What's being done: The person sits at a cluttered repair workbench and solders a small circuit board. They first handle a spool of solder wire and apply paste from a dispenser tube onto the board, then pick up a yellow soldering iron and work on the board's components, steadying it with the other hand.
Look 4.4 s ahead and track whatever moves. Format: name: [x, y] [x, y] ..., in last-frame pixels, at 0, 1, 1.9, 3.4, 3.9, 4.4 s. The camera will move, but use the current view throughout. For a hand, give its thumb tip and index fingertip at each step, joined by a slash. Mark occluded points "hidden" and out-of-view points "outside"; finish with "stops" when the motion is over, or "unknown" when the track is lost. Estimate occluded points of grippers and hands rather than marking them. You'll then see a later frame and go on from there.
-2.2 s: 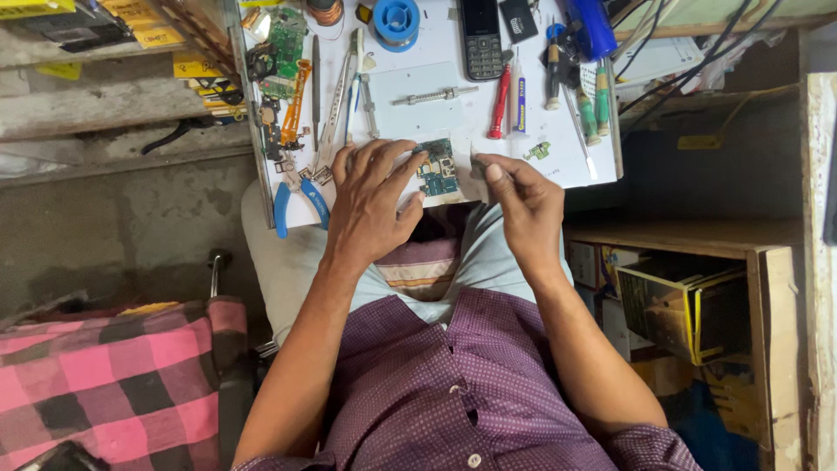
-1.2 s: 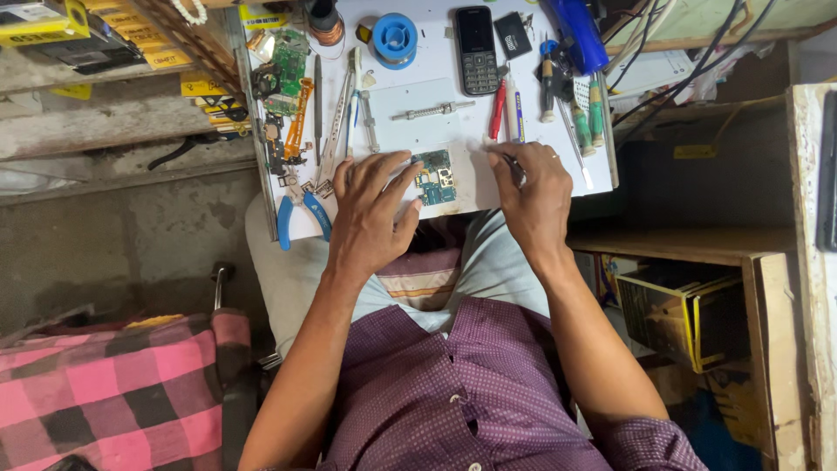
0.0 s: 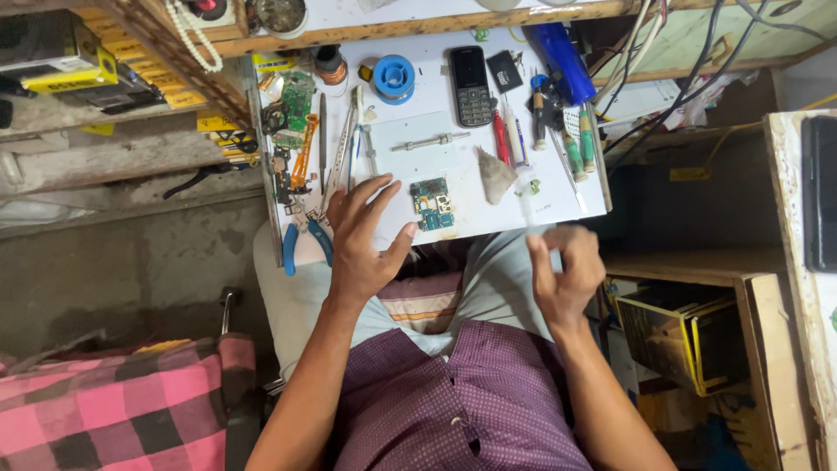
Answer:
copper wire spool: [331, 65] [333, 78] [421, 246] [419, 307] [423, 334] [428, 316]
left hand: [411, 225]/[397, 185] [344, 91]/[326, 41] [421, 284]/[392, 207] [420, 271]/[423, 281] [446, 310]/[442, 315] [430, 294]/[432, 288]
right hand: [534, 235]/[545, 242] [507, 272]/[511, 260] [440, 265]/[437, 228] [430, 336]/[419, 322] [444, 298]/[441, 296] [464, 267]/[450, 284]

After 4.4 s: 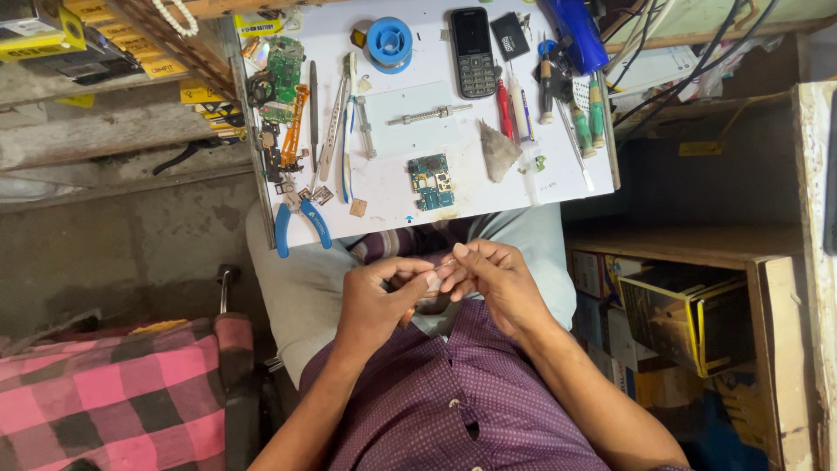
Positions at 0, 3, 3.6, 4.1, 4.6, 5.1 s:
copper wire spool: [426, 298] [401, 266] [428, 258] [445, 258] [452, 291] [402, 285]
metal scissors: hidden hidden [479, 275] [488, 275] [552, 257] [814, 43]
left hand: [429, 277]/[431, 269] [416, 220]/[418, 222] [444, 218]/[447, 218] [476, 241]/[475, 237] [483, 255]/[484, 251] [418, 244]/[421, 244]
right hand: [464, 248]/[449, 265] outside [474, 329]/[481, 310] [476, 330]/[494, 310] [524, 307]/[524, 301] [760, 103]/[748, 98]

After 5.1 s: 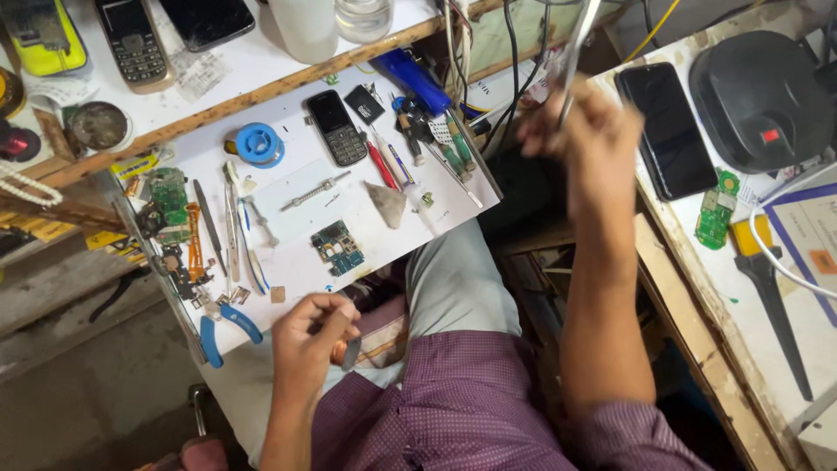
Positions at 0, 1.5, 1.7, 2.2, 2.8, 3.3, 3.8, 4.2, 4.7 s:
copper wire spool: [344, 351] [346, 349] [345, 342] [353, 341] [342, 343] [331, 337] [323, 336] stops
left hand: [346, 307]/[350, 305] [348, 306]/[349, 303] [348, 300]/[351, 300] [364, 305]/[366, 305] [353, 309]/[354, 308] [343, 303]/[343, 302] [330, 301]/[332, 304] [322, 301]/[324, 304] [321, 296]/[322, 297]
right hand: [559, 105]/[552, 102] [535, 46]/[534, 38] [374, 280]/[361, 261] [380, 295]/[374, 289] [367, 298]/[369, 295] [372, 251]/[370, 244] [345, 201]/[337, 194] [405, 240]/[403, 234] [425, 267]/[430, 258]

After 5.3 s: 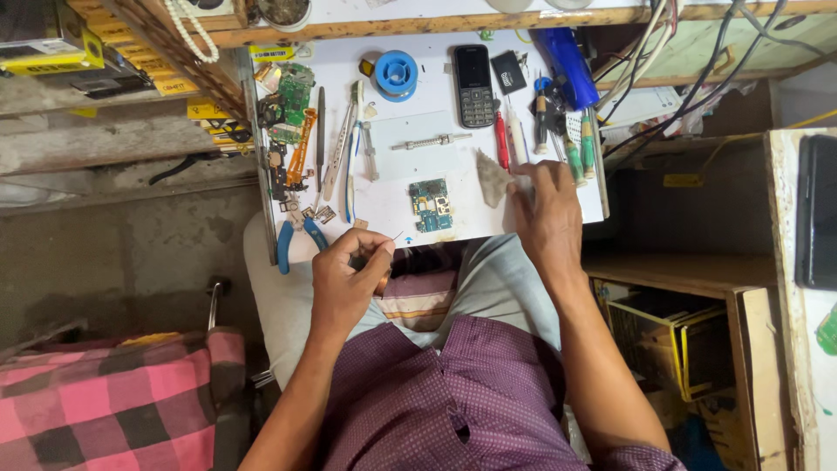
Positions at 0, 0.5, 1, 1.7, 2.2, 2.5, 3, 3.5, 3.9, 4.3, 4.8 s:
copper wire spool: [378, 277] [388, 275] [425, 289] [457, 291] [449, 294] hidden hidden hidden hidden hidden hidden
flux paste syringe: [518, 140] [556, 161] [465, 260] [504, 244] [518, 224] [509, 220] [498, 218] stops
left hand: [389, 245]/[389, 247] [401, 244]/[401, 239] [443, 262]/[448, 261] [473, 260]/[480, 254] [469, 273]/[469, 264] [425, 278]/[420, 272] stops
right hand: [514, 186]/[520, 167] [561, 198]/[570, 189] [491, 278]/[486, 266] [537, 243]/[589, 223] [533, 225]/[619, 205] [518, 223]/[602, 207] [505, 222]/[579, 205] [504, 222]/[573, 207] stops

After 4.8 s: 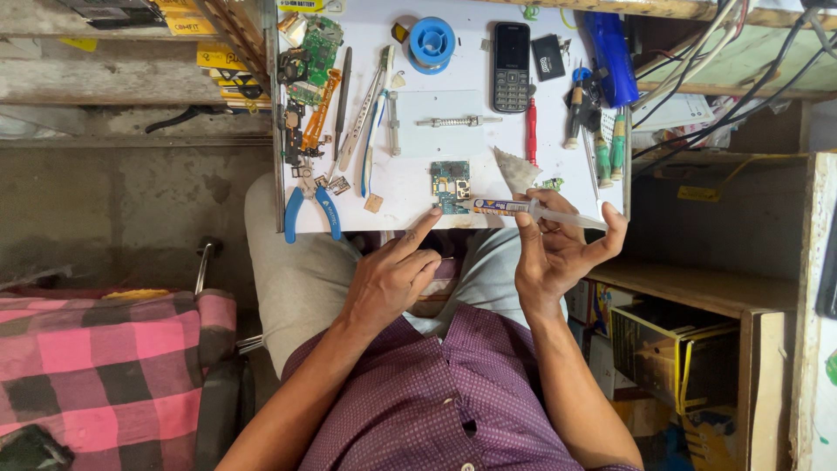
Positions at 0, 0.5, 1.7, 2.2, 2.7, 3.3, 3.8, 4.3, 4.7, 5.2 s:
flux paste syringe: [518, 207] [518, 208] [517, 205] [521, 208] [520, 211] [521, 216] [518, 211] [519, 210] [520, 219] [539, 215]
right hand: [523, 213]/[596, 205] [523, 213]/[594, 205] [523, 208]/[595, 200] [526, 212]/[597, 208] [526, 216]/[596, 208] [527, 220]/[596, 213] [524, 218]/[597, 208] [524, 215]/[593, 211] [529, 220]/[603, 213] [551, 217]/[629, 212]

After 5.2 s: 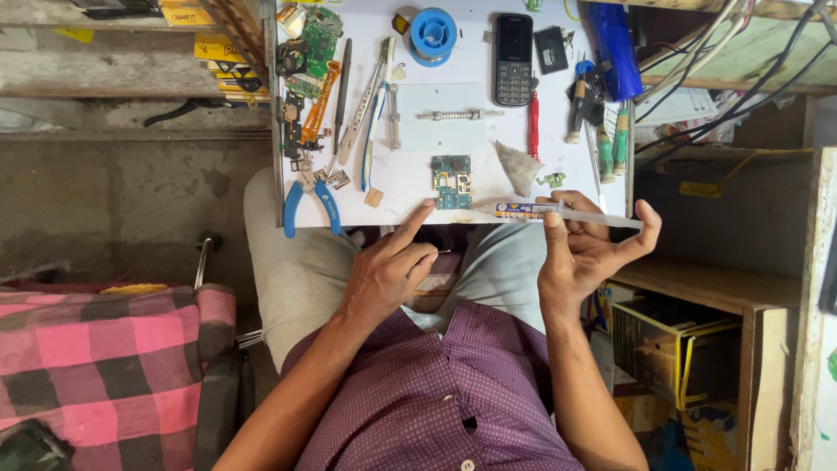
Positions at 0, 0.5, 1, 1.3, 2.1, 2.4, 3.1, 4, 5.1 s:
flux paste syringe: [540, 211] [531, 208] [531, 208] [532, 207] [528, 195] [519, 192] [518, 190] [526, 195] [521, 201]
right hand: [553, 212]/[631, 207] [541, 211]/[617, 206] [541, 210]/[617, 204] [542, 209]/[617, 204] [534, 199]/[609, 193] [526, 195]/[601, 187] [525, 194]/[599, 184] [532, 198]/[607, 194] [527, 202]/[605, 193]

